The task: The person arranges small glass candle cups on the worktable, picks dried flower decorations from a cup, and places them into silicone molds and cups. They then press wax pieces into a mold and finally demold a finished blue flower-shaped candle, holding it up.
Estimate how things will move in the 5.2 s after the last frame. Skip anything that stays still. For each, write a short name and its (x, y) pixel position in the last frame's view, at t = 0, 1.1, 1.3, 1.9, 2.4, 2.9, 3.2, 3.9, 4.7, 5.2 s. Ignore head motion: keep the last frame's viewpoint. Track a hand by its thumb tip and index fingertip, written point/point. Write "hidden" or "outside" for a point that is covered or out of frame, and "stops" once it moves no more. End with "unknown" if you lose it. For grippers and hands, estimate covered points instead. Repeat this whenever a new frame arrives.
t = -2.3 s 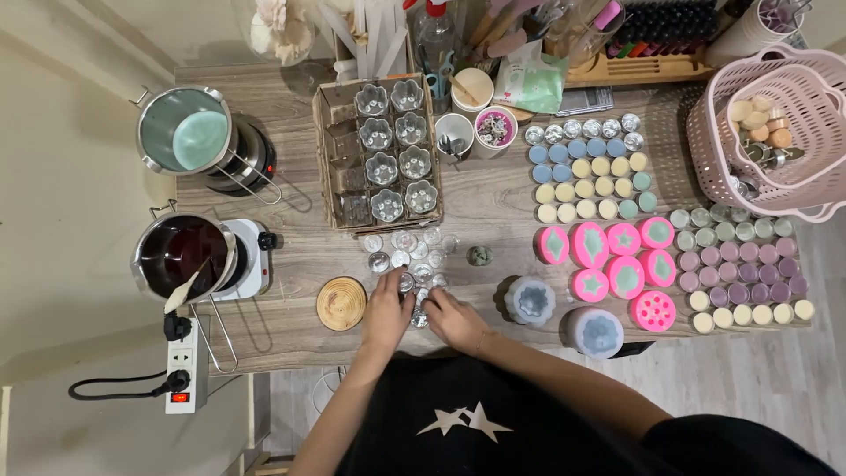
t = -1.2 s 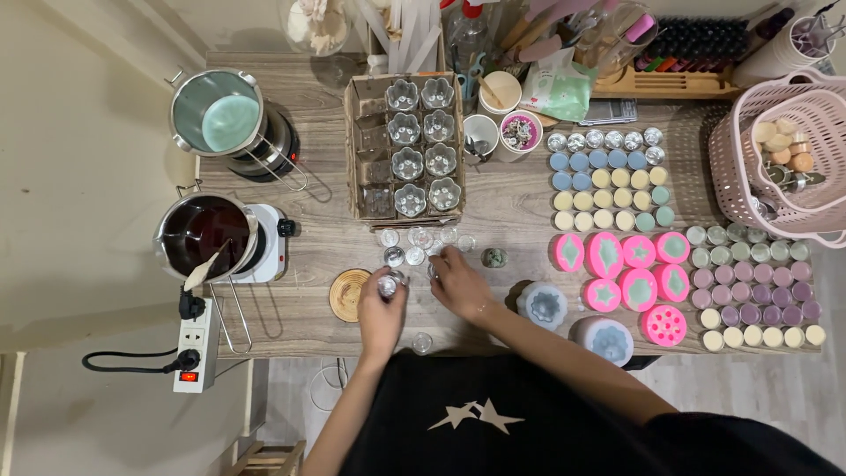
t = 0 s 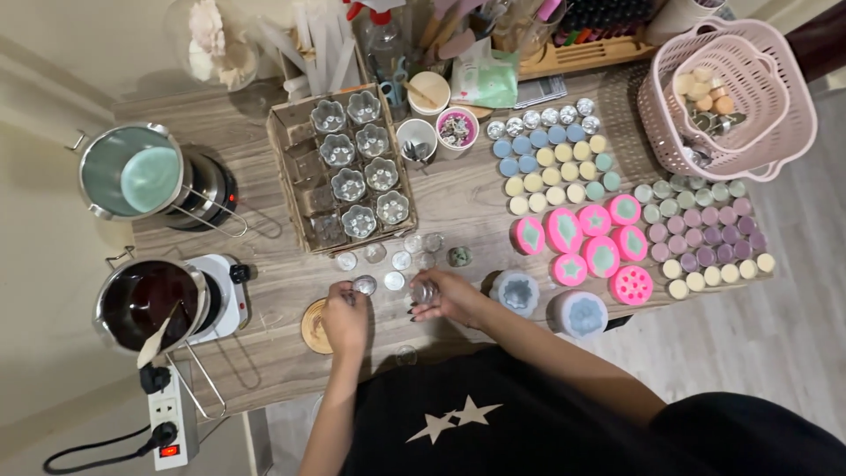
bunch of aluminum tealight cups: (362, 286) (579, 269) (647, 255) (784, 150) (756, 151) (727, 153) stops
clear tealight cup: (406, 354) hidden hidden hidden hidden (459, 333) (437, 318) hidden hidden hidden
clear tealight cup: (434, 242) (434, 242) (434, 242) (434, 242) (434, 242) (434, 242) (434, 242) (449, 242) (520, 162) (532, 149)
left hand: (358, 292)/(350, 288) (616, 266)/(614, 242) (682, 263)/(696, 231) (796, 252)/(823, 203) (483, 331)/(460, 307) (484, 340)/(442, 319) (456, 313)/(428, 304) (409, 274)/(401, 264) (493, 244)/(487, 231) (529, 213)/(522, 199)
right hand: (422, 275)/(413, 286) (577, 245)/(562, 240) (646, 233)/(631, 220) (814, 138)/(805, 141) (731, 128)/(734, 119) (593, 206)/(605, 178) (483, 316)/(473, 282) (438, 266)/(435, 263) (519, 181)/(516, 177) (583, 194)/(580, 183)

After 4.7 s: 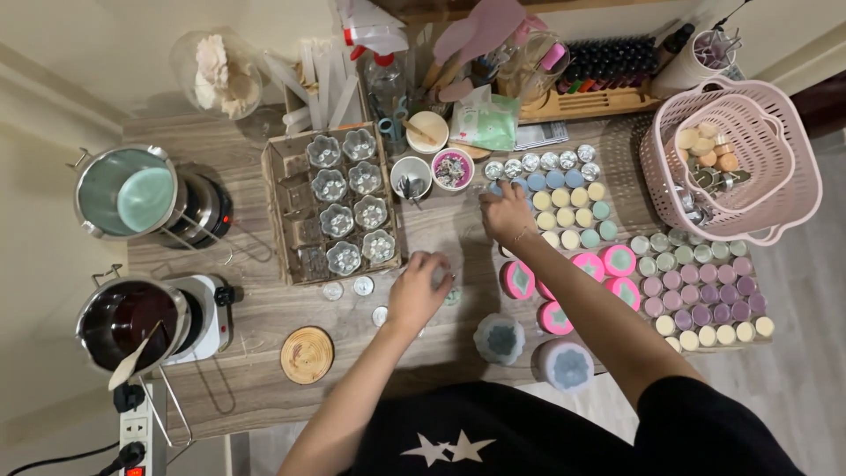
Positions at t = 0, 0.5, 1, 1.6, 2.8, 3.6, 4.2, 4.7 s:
left hand: (448, 278)/(444, 264) (495, 246)/(488, 231) (508, 255)/(489, 225) (443, 304)/(433, 280) (411, 300)/(413, 292) (464, 233)/(468, 225) (475, 228)/(462, 212) (473, 296)/(469, 271)
right hand: (487, 213)/(484, 208) (546, 231)/(544, 219) (552, 260)/(551, 249) (490, 297)/(483, 288) (462, 241)/(451, 212) (558, 260)/(568, 236) (535, 249)/(537, 232) (518, 276)/(516, 263)

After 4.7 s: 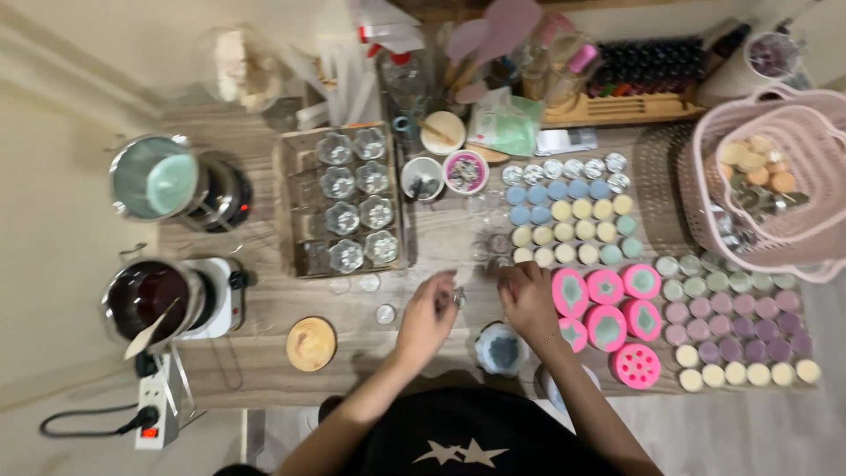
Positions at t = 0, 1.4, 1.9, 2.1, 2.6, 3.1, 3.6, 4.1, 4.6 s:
small clear cup of green wax bits: (457, 297) (457, 297) (457, 297) (457, 297) (457, 297) (432, 298) (493, 289) (602, 325) (554, 303)
clear tealight cup: (385, 313) (385, 313) (376, 311) (419, 280) (470, 256) (464, 259) stops
clear tealight cup: (370, 282) (370, 282) (370, 282) (370, 282) (370, 282) (386, 291) (422, 259) hidden hidden
clear tealight cup: (340, 284) (340, 284) (319, 280) (328, 283) (357, 295) (364, 283) hidden hidden hidden
left hand: (452, 302)/(450, 275) (308, 339)/(298, 322) (334, 294)/(330, 286) (343, 299)/(340, 292) (369, 311)/(356, 303) (378, 299)/(365, 292) (422, 280)/(426, 256) (436, 229)/(437, 215) (460, 272)/(458, 259)
right hand: (502, 284)/(501, 270) (449, 285)/(448, 275) (377, 328)/(374, 322) (419, 298)/(417, 292) (459, 274)/(461, 261) (431, 314)/(433, 287) (491, 306)/(497, 277) (589, 336)/(607, 306) (549, 318)/(558, 284)

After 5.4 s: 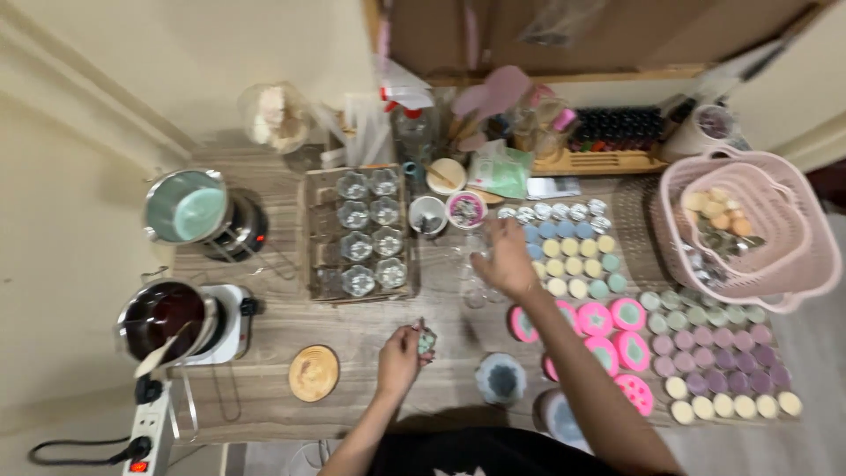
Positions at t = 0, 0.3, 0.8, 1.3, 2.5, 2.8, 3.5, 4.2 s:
pink-lined paper cup of metal wick tabs: (465, 209) (465, 208) (469, 213) (486, 219) (486, 300) (469, 306) (469, 199) (505, 196)
left hand: (415, 329)/(423, 331) (411, 324)/(411, 322) (408, 326)/(402, 308) (459, 302)/(430, 259) (478, 332)/(449, 278) (480, 341)/(454, 279) (460, 324)/(435, 276) (437, 163)/(430, 167)
right hand: (474, 259)/(489, 216) (457, 228)/(479, 182) (458, 233)/(478, 190) (480, 240)/(499, 187) (476, 339)/(477, 266) (461, 334)/(465, 270) (464, 217)/(484, 176) (496, 212)/(516, 166)

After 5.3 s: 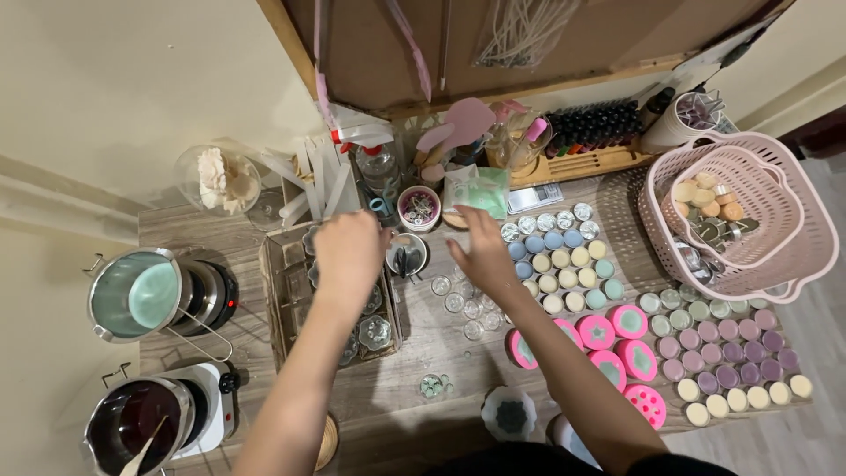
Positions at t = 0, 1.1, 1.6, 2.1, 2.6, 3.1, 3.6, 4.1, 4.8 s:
wooden stir stick: (402, 259) (460, 248) stops
bunch of clear plastic shaped molds: (703, 107) (704, 114) (734, 102) (619, 172) (599, 191) (593, 192) (597, 191) (590, 196) (590, 196)
left hand: (391, 229)/(367, 235) (461, 321)/(444, 283) (489, 311)/(478, 275) (503, 318)/(490, 281) (505, 333)/(493, 290) (501, 333)/(488, 292) (504, 334)/(491, 293) (498, 324)/(486, 286) (493, 322)/(486, 283)
right hand: (447, 242)/(459, 207) (671, 131)/(724, 106) (722, 107)/(742, 102) (619, 174)/(617, 174) (593, 192)/(607, 192) (609, 185)/(611, 185) (620, 189)/(610, 185) (615, 206)/(598, 187) (667, 133)/(705, 110)

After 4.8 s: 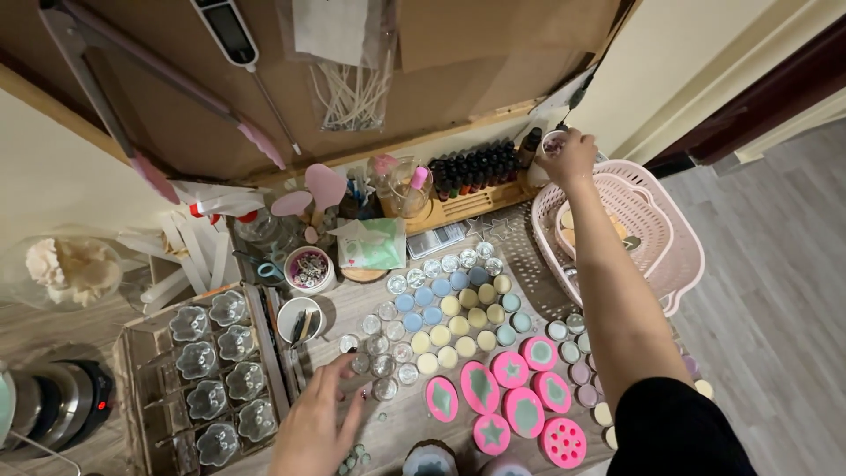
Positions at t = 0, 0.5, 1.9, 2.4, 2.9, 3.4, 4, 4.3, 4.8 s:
paper cup of pink wax chunks: (555, 145) (541, 175) outside outside outside outside outside outside outside
left hand: (358, 396)/(351, 351) (373, 394)/(365, 348) outside outside outside outside outside outside outside
right hand: (538, 159)/(566, 134) (515, 187)/(564, 148) outside outside outside outside (256, 465)/(256, 457) (304, 300)/(314, 297) (279, 315)/(282, 287)

